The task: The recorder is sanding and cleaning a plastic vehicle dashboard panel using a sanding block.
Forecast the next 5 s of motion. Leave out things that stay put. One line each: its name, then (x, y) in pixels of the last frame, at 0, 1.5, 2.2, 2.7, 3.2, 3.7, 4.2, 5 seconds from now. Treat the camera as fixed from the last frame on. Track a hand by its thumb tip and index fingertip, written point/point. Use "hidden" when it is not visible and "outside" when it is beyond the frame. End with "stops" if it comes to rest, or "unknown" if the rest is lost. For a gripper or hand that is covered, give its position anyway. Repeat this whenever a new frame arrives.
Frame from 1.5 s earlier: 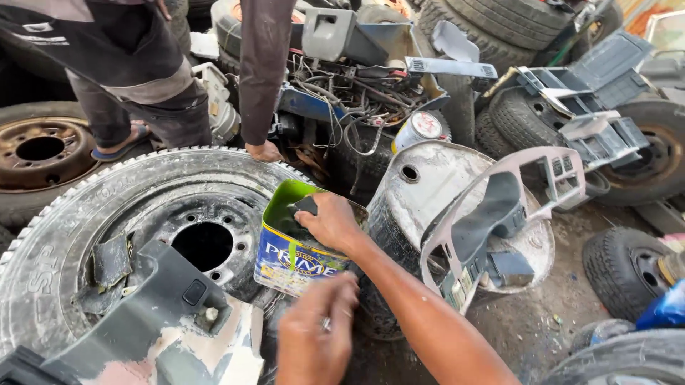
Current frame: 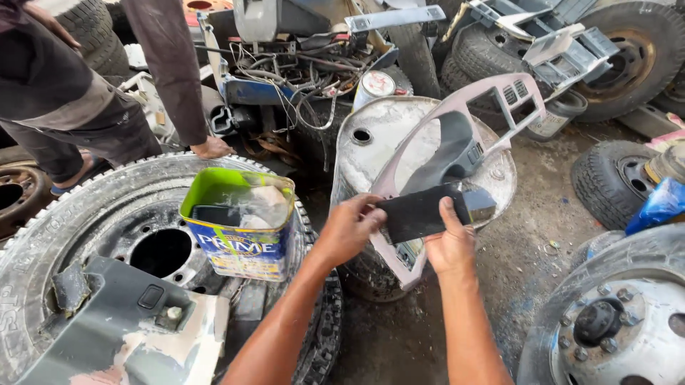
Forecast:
black sandpaper-wrapped sanding block: (423, 213) (460, 233) (421, 266) (451, 289) (458, 292) (430, 262) (426, 248) (422, 247)
left hand: (378, 206)/(379, 200) (452, 213)/(453, 210) (404, 252)/(402, 252) (430, 291)/(427, 280) (446, 300)/(451, 298) (406, 274)/(387, 263) (402, 253)/(403, 255) (400, 255)/(401, 257)
right hand: (444, 201)/(448, 190) (461, 246)/(466, 221) (422, 266)/(429, 254) (464, 271)/(457, 267) (474, 285)/(462, 267) (431, 270)/(438, 253) (428, 256)/(432, 241) (422, 257)/(428, 241)

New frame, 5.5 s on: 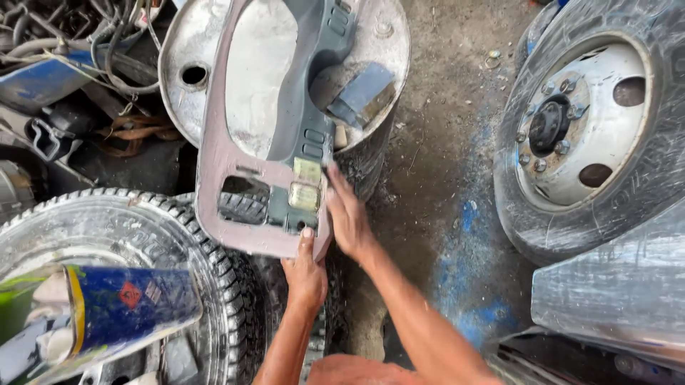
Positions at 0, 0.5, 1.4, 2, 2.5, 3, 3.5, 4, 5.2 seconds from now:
pink and grey dashboard panel: (299, 80) (303, 78) (300, 78) (291, 79) (292, 78) (296, 82) (284, 85) (272, 66) (272, 76)
black sandpaper-wrapped sanding block: (327, 182) (328, 173) (346, 197) (318, 240) (322, 237) (325, 178) (350, 163) (274, 191) (265, 184)
left hand: (307, 234)/(304, 224) (308, 234)/(303, 224) (306, 230)/(300, 221) (306, 226)/(311, 221) (308, 224)/(317, 227) (311, 230)/(309, 222) (275, 228)/(273, 213) (200, 178)/(201, 152) (192, 181)/(200, 156)
right hand: (333, 191)/(333, 165) (330, 183)/(333, 158) (354, 180)/(333, 178) (325, 257)/(326, 226) (329, 254)/(328, 223) (326, 192)/(326, 164) (358, 174)/(342, 151) (295, 204)/(265, 180) (287, 199)/(255, 178)

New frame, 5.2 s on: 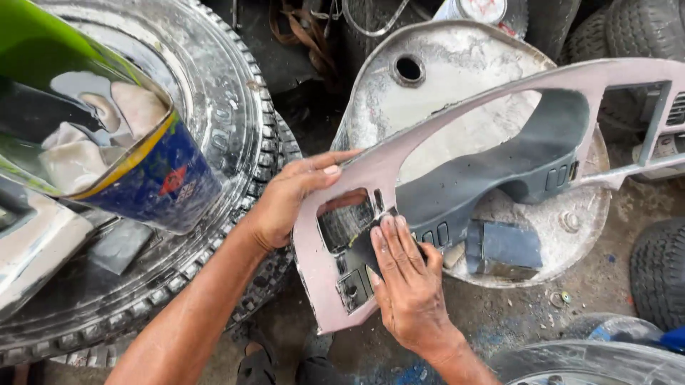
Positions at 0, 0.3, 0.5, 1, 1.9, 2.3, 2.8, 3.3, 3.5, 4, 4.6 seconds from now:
pink and grey dashboard panel: (487, 171) (485, 171) (485, 164) (495, 166) (483, 173) (486, 188) (473, 183) (481, 186) (491, 180) (495, 176) (498, 176)
black sandpaper-wrapped sanding block: (377, 242) (376, 229) (373, 211) (381, 195) (375, 240) (381, 217) (372, 219) (413, 255) (390, 250) (377, 237) (371, 215)
left hand: (337, 171)/(363, 155) (331, 172)/(355, 156) (329, 168)/(355, 154) (336, 173)/(356, 159) (331, 177)/(354, 161) (337, 182)/(361, 173) (335, 182)/(358, 169) (341, 180)/(360, 169) (333, 179)/(364, 185) (329, 173)/(358, 183) (322, 171)/(354, 182)
right hand: (373, 273)/(379, 231) (372, 260)/(381, 217) (372, 242)/(379, 198) (377, 225)/(389, 181) (374, 268)/(375, 228) (379, 249)/(370, 208) (381, 244)/(356, 211) (418, 291)/(411, 249) (385, 277)/(388, 234) (377, 268)/(378, 226) (371, 245)/(369, 202)

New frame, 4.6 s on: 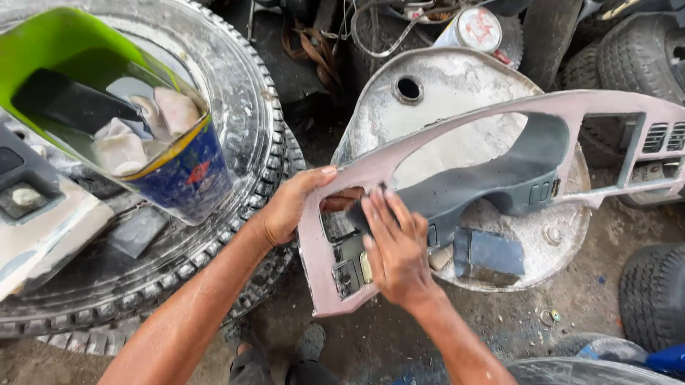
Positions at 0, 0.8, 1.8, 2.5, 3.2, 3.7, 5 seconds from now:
pink and grey dashboard panel: (484, 182) (450, 195) (488, 228) (487, 217) (479, 207) (503, 188) (497, 188)
black sandpaper-wrapped sanding block: (371, 211) (71, 117) (391, 174) (378, 176) (416, 159) (487, 122) (461, 142)
left hand: (330, 170)/(357, 183) (322, 199)/(324, 172) (319, 193)/(344, 189) (298, 177)/(337, 180) (297, 161)/(338, 169) (351, 156)/(333, 145) (384, 152)/(353, 151)
right hand: (370, 238)/(370, 199) (65, 113)/(85, 107) (405, 196)/(378, 188) (401, 195)/(373, 189) (436, 173)/(412, 164) (503, 133)/(475, 131) (467, 145)/(445, 137)

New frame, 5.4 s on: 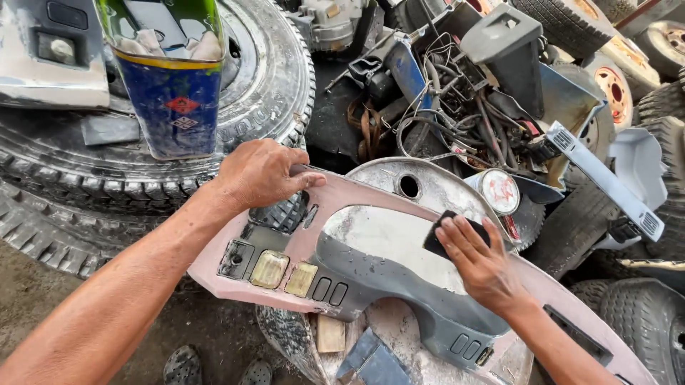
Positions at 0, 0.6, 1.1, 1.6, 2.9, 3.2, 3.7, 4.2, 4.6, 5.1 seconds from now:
pink and grey dashboard panel: (407, 287) (405, 287) (407, 285) (406, 286) (427, 279) (419, 276) (423, 277) stops
black sandpaper-wrapped sanding block: (452, 236) (382, 202) (418, 222) (460, 231) (445, 230) (446, 224) (473, 237) (504, 251) (490, 245) (489, 237)
left hand: (322, 184)/(302, 171) (318, 185)/(297, 174) (319, 182)/(302, 165) (320, 184)/(304, 164) (391, 195)/(379, 192) (387, 191)/(372, 190) (392, 193)/(371, 191) (391, 191)/(373, 191) (391, 191)/(371, 193) (388, 197)/(376, 191)
right hand: (453, 243)/(430, 223) (385, 225)/(377, 190) (423, 229)/(395, 212) (464, 240)/(442, 227) (443, 243)/(428, 219) (455, 241)/(436, 219) (467, 245)/(454, 229) (488, 260)/(475, 241) (487, 254)/(474, 233) (490, 251)/(491, 226)

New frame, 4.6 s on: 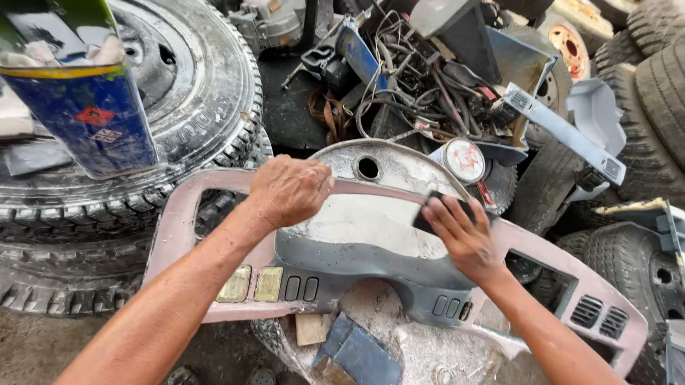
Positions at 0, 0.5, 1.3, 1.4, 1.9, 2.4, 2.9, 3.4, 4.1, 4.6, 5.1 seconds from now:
pink and grey dashboard panel: (377, 261) (382, 260) (388, 272) (377, 275) (351, 257) (360, 253) (374, 275) (367, 260) (383, 259) (381, 256) (376, 256)
black sandpaper-wrapped sanding block: (444, 216) (442, 208) (469, 196) (369, 191) (285, 181) (132, 230) (226, 264) (227, 244) (248, 239) (221, 235) (226, 218)
left hand: (332, 179)/(316, 184) (331, 185)/(321, 181) (216, 232)/(213, 184) (209, 229)/(214, 206) (179, 196)/(214, 205) (183, 211)/(209, 221) (169, 201)/(215, 203) (209, 205)/(233, 212) (205, 205)/(236, 213) (207, 211)/(235, 224) (204, 203)/(236, 226)
right hand: (444, 225)/(426, 208) (446, 223)/(440, 197) (447, 218)/(453, 189) (366, 211)/(364, 178) (277, 205)/(281, 167) (120, 265)/(144, 218) (200, 298)/(230, 260) (203, 279)/(235, 246) (217, 263)/(250, 235) (200, 246)/(243, 226) (193, 233)/(241, 219)

